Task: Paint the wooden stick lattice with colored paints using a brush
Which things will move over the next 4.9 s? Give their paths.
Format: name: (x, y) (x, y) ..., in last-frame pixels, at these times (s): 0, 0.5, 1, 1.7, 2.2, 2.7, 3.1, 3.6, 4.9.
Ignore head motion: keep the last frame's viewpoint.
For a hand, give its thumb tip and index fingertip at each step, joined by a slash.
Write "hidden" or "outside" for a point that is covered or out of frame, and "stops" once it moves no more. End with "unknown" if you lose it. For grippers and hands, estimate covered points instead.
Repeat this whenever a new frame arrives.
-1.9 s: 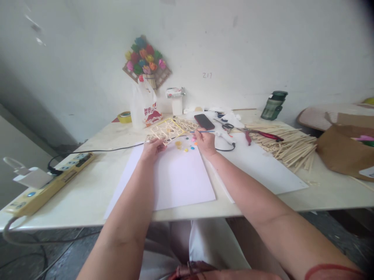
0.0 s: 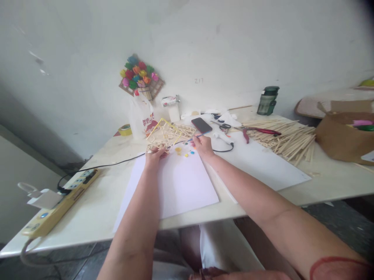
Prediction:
left hand: (167, 147)/(164, 149) (167, 148)/(164, 151) (166, 145)/(163, 148) (163, 143)/(161, 147) (161, 143)/(160, 145) (163, 147)/(159, 148) (163, 147)/(160, 145) (164, 146)/(162, 146) (166, 145)/(166, 147)

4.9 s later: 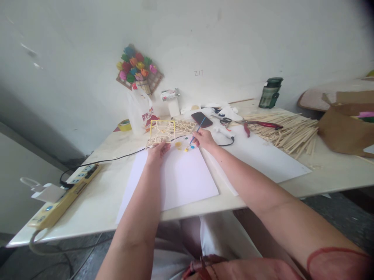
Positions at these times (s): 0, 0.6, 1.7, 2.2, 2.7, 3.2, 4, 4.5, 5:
square wooden stick lattice with yellow edges: (162, 132) (163, 132) (169, 133) (171, 133) (171, 130) (173, 128) stops
thin blue paintbrush: (198, 131) (198, 131) (201, 128) (201, 127) (205, 127) (203, 129) (197, 131) (198, 131) (202, 131)
right hand: (192, 133)/(194, 137) (195, 128)/(196, 132) (196, 124)/(197, 130) (196, 124)/(197, 130) (194, 127)/(197, 130) (191, 127)/(193, 131) stops

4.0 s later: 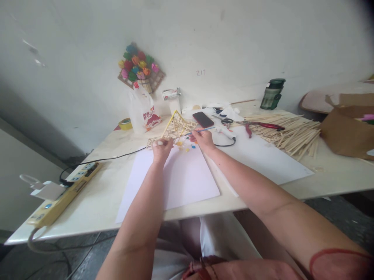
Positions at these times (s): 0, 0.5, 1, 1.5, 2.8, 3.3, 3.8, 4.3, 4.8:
thin blue paintbrush: (199, 131) (200, 131) (204, 131) (203, 130) (207, 128) (205, 128) (206, 128) (208, 127) (211, 125)
right hand: (189, 129)/(191, 134) (190, 130)/(191, 133) (192, 128)/(192, 132) (192, 128)/(192, 132) (196, 123)/(197, 129) (194, 125)/(194, 130) (195, 125)/(195, 130) (197, 123)/(198, 128) (200, 120)/(201, 125)

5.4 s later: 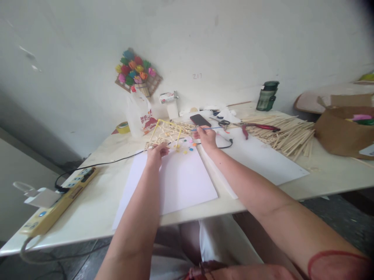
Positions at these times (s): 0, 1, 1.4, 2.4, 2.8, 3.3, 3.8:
thin blue paintbrush: (205, 128) (201, 131) (198, 132) (198, 131) (197, 132) (198, 132) (205, 129)
right hand: (196, 124)/(197, 129) (191, 128)/(192, 131) (189, 130)/(189, 132) (188, 132)/(189, 135) (188, 132)/(189, 135) (187, 132)/(189, 136) (196, 127)/(196, 130)

